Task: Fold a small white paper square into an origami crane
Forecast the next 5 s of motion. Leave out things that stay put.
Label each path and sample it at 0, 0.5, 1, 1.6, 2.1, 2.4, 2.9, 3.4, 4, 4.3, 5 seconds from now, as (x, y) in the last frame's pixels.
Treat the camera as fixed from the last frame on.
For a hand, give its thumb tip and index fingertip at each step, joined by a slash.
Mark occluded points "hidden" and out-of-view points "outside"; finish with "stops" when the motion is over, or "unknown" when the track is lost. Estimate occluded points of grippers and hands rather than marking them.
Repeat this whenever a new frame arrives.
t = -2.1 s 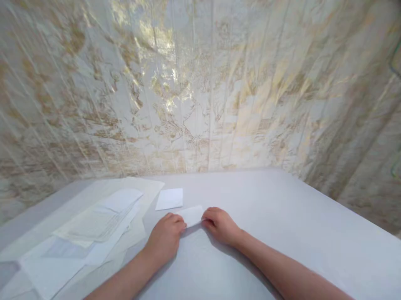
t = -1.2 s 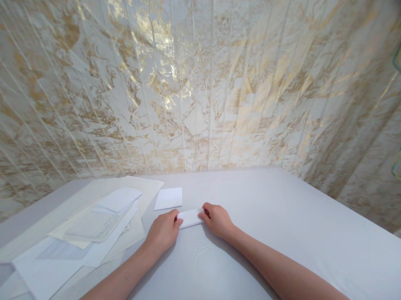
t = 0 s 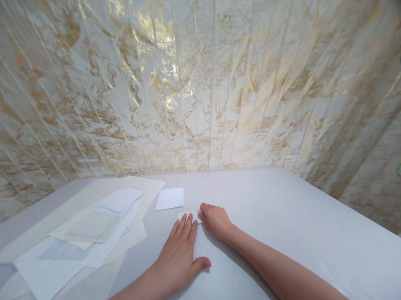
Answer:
right hand: (201, 214)/(202, 213) (201, 213)/(202, 212) (201, 213)/(202, 211) (207, 209)/(206, 207) (204, 238)/(198, 229) (210, 234)/(203, 230) (202, 222)/(199, 213) (194, 240)/(196, 214) (197, 231)/(197, 217) (200, 219)/(200, 220) (198, 224)/(198, 223)

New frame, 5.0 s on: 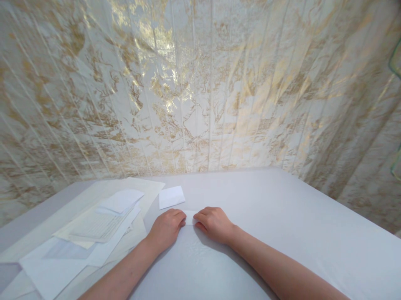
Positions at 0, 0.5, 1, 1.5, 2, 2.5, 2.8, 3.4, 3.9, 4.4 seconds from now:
small folded white paper: (190, 217) (190, 218) (192, 213) (191, 224) (194, 217) (189, 206) (195, 214) (195, 228) (194, 228) (192, 222)
left hand: (182, 220)/(187, 222) (182, 221)/(184, 226) (187, 220)/(187, 223) (190, 215)/(184, 220) (186, 209)/(181, 218) (186, 209)/(181, 211) (189, 209)/(187, 214) (184, 227)/(185, 221) (184, 238)/(188, 234) (186, 224)/(184, 224)
right hand: (198, 224)/(198, 223) (197, 226)/(199, 224) (202, 219)/(200, 221) (197, 211)/(200, 216) (202, 205)/(206, 210) (198, 218)/(196, 197) (201, 218)/(195, 213) (203, 230)/(191, 226) (201, 239)/(197, 232) (194, 219)/(199, 225)

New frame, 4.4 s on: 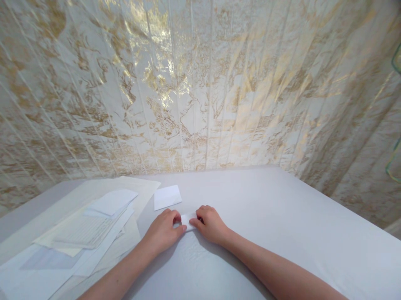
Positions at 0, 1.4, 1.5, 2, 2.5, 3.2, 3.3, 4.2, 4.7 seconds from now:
left hand: (183, 225)/(181, 225) (189, 219)/(188, 219) (189, 219)/(188, 219) (187, 217)/(187, 219) (188, 221)/(188, 223) (176, 219)/(190, 221) (176, 220)/(190, 223) (187, 223)/(190, 223) (181, 225)/(189, 223)
right hand: (191, 220)/(197, 226) (196, 220)/(197, 224) (196, 220)/(197, 224) (195, 220)/(195, 215) (196, 217)/(195, 221) (195, 217)/(195, 219) (196, 217)/(195, 219) (196, 218)/(195, 219) (195, 221)/(193, 214)

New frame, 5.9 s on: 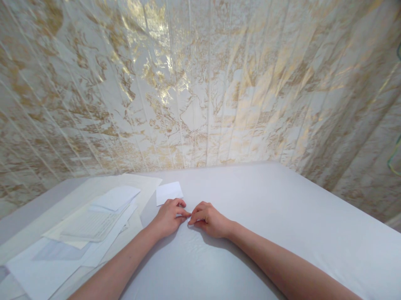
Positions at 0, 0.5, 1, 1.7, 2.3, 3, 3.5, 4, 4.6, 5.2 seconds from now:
small folded white paper: (191, 220) (194, 214) (190, 212) (192, 224) (191, 229) (193, 213) stops
left hand: (185, 217)/(190, 218) (187, 222)/(193, 216) (188, 216)/(189, 210) (190, 215)/(191, 220) (190, 217)/(190, 224) (191, 217)/(189, 202) (188, 214)/(190, 211) (188, 209)/(188, 210) (189, 209)/(189, 211) (188, 207)/(186, 210)
right hand: (194, 224)/(189, 227) (199, 213)/(194, 216) (197, 210)/(195, 211) (194, 216)/(193, 216) (192, 221)/(194, 219) (198, 206)/(200, 203) (196, 212)/(197, 213) stops

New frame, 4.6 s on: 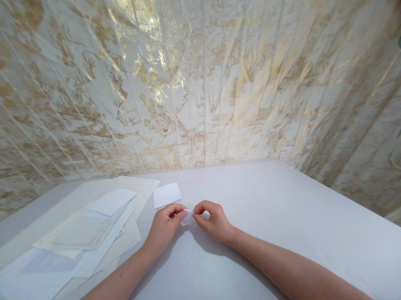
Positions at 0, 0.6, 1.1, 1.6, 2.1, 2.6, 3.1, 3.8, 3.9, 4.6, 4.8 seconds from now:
small folded white paper: (189, 216) (189, 215) (189, 214) (188, 214) (187, 214) (182, 211) (186, 213) (187, 219) (187, 221) (186, 211) (187, 210)
left hand: (187, 212)/(187, 214) (186, 210)/(184, 213) (186, 210)/(184, 213) (185, 209)/(183, 212) (184, 210)/(184, 214) (177, 206)/(178, 211) (181, 209)/(182, 213) (187, 214)/(186, 220) (189, 215)/(188, 218) (194, 217)/(188, 211) (193, 216)/(184, 207)
right hand: (196, 215)/(195, 218) (193, 214)/(195, 217) (192, 213)/(197, 216) (194, 212)/(196, 215) (195, 213)/(196, 215) (201, 210)/(200, 212) (195, 213)/(195, 214) (192, 218)/(193, 220) (193, 217)/(193, 221) (191, 212)/(197, 213) (192, 211)/(199, 213)

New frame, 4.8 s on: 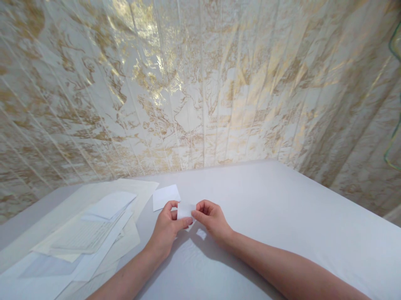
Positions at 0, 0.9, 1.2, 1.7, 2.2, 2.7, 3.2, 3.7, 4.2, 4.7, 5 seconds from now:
left hand: (192, 218)/(183, 209) (194, 222)/(184, 209) (190, 219)/(188, 211) (183, 211)/(182, 217) (188, 222)/(186, 223) (190, 223)/(189, 222) (191, 224)/(187, 219) (188, 218)/(183, 215) (186, 217)/(183, 211) (186, 211)/(185, 209) (186, 212)/(185, 213)

